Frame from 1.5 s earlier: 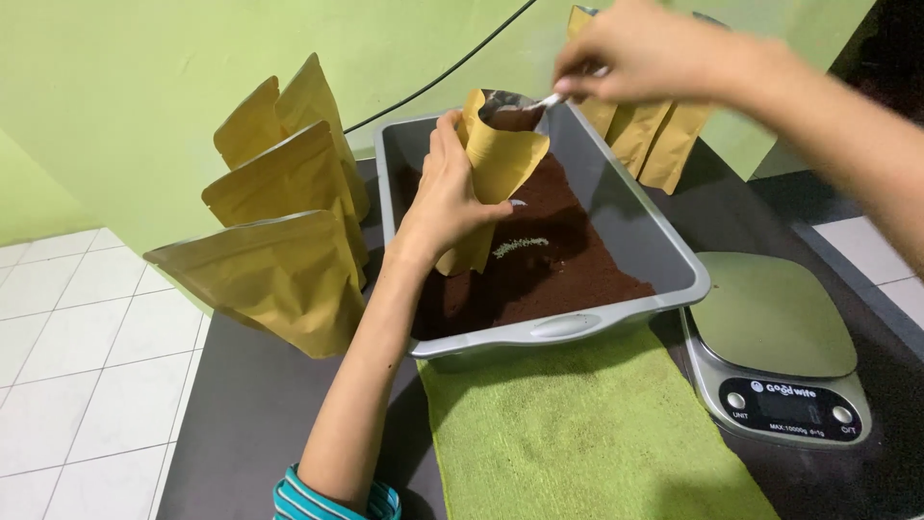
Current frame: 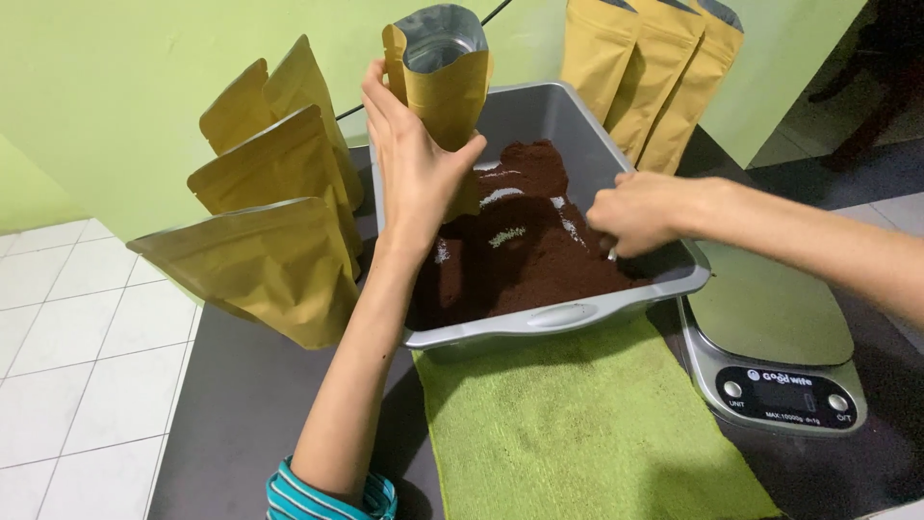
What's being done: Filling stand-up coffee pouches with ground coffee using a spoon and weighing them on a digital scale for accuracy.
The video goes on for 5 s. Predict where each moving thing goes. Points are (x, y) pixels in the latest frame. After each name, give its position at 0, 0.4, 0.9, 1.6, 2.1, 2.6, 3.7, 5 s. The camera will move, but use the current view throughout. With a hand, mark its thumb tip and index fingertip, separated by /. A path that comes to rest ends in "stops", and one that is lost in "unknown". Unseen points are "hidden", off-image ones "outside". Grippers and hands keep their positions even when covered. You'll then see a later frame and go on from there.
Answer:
yellow stand-up coffee pouch: (445, 118) (450, 120) (456, 127) (465, 147) (486, 161) (477, 161) (437, 100) (473, 158)
white plastic spoon: (612, 253) (542, 287) (526, 284) (620, 121) (591, 72) (524, 98) (484, 269) (650, 77)
left hand: (479, 138)/(389, 63) (484, 143)/(399, 68) (486, 147)/(408, 73) (496, 169)/(429, 86) (515, 197)/(465, 100) (508, 190)/(448, 98) (467, 127)/(373, 54) (500, 186)/(442, 97)
right hand: (619, 243)/(626, 241) (541, 273)/(541, 280) (525, 269)/(532, 287) (636, 108)/(634, 123) (600, 57)/(611, 83) (546, 64)/(542, 79) (501, 259)/(491, 262) (660, 68)/(654, 85)

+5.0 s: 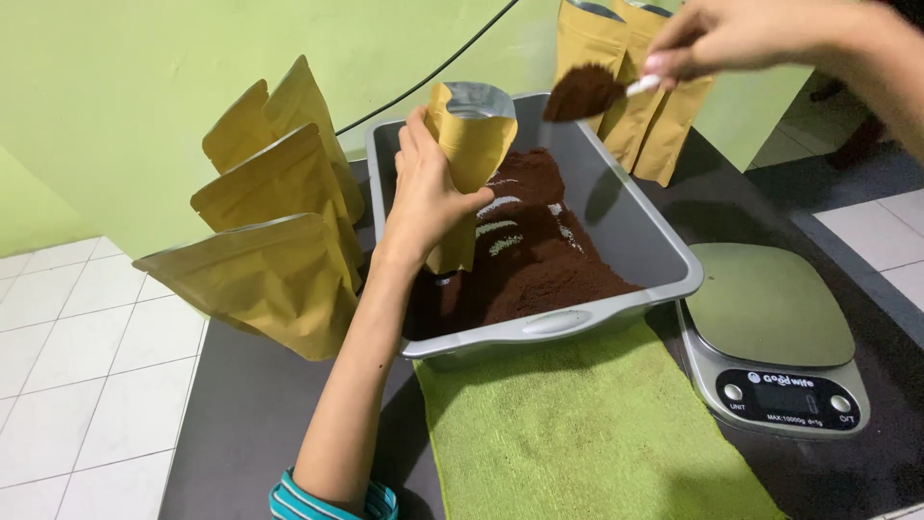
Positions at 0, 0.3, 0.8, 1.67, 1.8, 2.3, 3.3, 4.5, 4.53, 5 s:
yellow stand-up coffee pouch: (466, 170) (476, 175) (470, 172) (411, 96) (418, 105) (459, 155) (455, 166) (465, 175) (465, 176) (452, 161)
white plastic spoon: (638, 87) (611, 62) (514, 107) (464, 240) (467, 266) (503, 294) (576, 211) (510, 111) (517, 104) (632, 277)
left hand: (494, 197)/(434, 112) (499, 211)/(448, 110) (500, 199)/(435, 111) (448, 113)/(346, 61) (451, 119)/(352, 63) (485, 173)/(420, 103) (481, 188)/(417, 108) (492, 199)/(435, 119) (492, 199)/(436, 119) (480, 166)/(417, 110)
right hand: (647, 78)/(642, 93) (618, 63)/(625, 86) (528, 98)/(528, 85) (481, 228)/(478, 236) (494, 253)/(468, 257) (500, 286)/(511, 297) (585, 200)/(583, 205) (539, 100)/(540, 93) (544, 102)/(547, 94) (646, 250)/(654, 253)

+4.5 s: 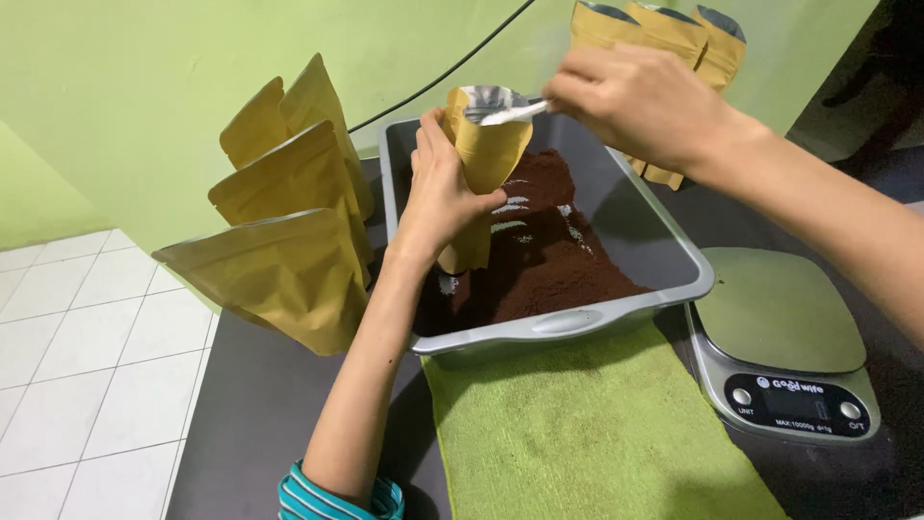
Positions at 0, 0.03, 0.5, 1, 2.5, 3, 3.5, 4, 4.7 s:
yellow stand-up coffee pouch: (481, 173) (481, 174) (470, 159) (557, 127) (679, 177) (618, 380) (634, 394) (631, 381) (894, 221)
white plastic spoon: (528, 110) (536, 103) (645, 276) (690, 275) stops
left hand: (507, 198)/(453, 118) (506, 197)/(453, 118) (497, 165)/(436, 108) (580, 128)/(515, 49) (569, 256)/(550, 246) (552, 435)/(560, 410) (579, 435)/(577, 424) (582, 431)/(579, 419) (768, 262)/(777, 266)
right hand: (557, 100)/(558, 93) (562, 102)/(565, 94) (659, 251)/(668, 254) (570, 183)/(584, 166) (753, 207)/(755, 246) (688, 401)/(680, 390) (702, 412)/(690, 394) (694, 405)/(683, 385) (917, 269)/(913, 267)

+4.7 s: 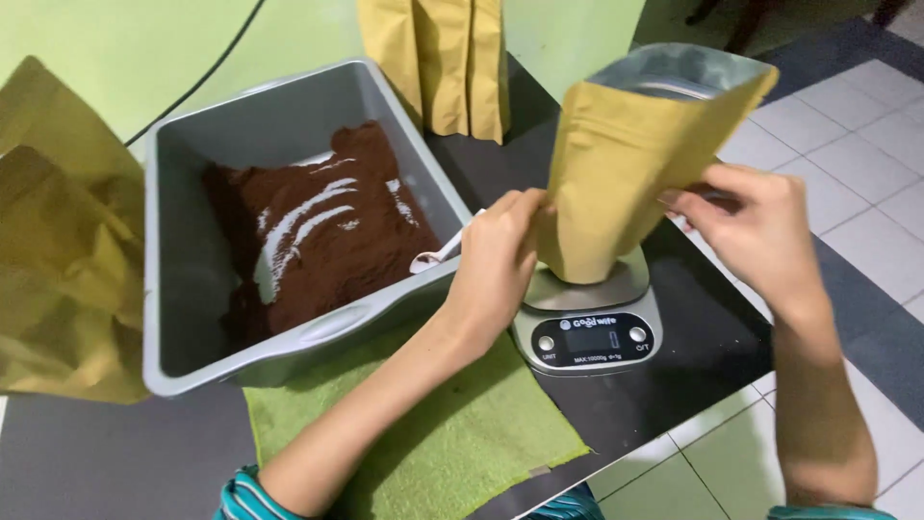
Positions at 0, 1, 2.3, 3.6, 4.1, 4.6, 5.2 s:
yellow stand-up coffee pouch: (624, 162) (610, 165) (610, 165) (276, 63) (153, 95) (55, 103) (33, 91)
white plastic spoon: (449, 246) (449, 246) (449, 246) (449, 246) (449, 246) (435, 245) (354, 235)
left hand: (535, 218)/(546, 220) (540, 200)/(537, 171) (540, 206)/(536, 175) (328, 204)/(159, 60) (238, 151)/outside (135, 110)/outside (143, 108)/outside
right hand: (666, 198)/(664, 196) (734, 154)/(707, 147) (715, 165)/(688, 170) outside (287, 183)/(323, 168) (477, 216)/(484, 227) (394, 128)/(390, 133)

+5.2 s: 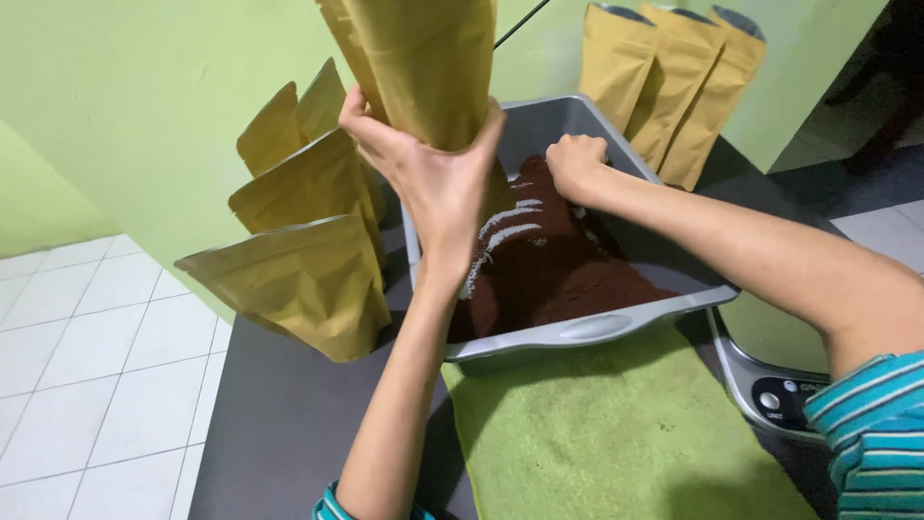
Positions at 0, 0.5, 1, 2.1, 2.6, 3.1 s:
yellow stand-up coffee pouch: (440, 84) (442, 93) (465, 110) (497, 159) (504, 160) (480, 144)
white plastic spoon: (556, 253) (494, 240) (520, 283) hidden (553, 59) (629, 71)
left hand: (498, 109)/(365, 86) (499, 112)/(373, 88) (509, 131)/(414, 97) (525, 200)/(459, 130) (532, 197)/(470, 146) (514, 171)/(441, 130)
right hand: (572, 163)/(563, 167) (511, 230)/(501, 225) (545, 268)/(519, 287) unknown

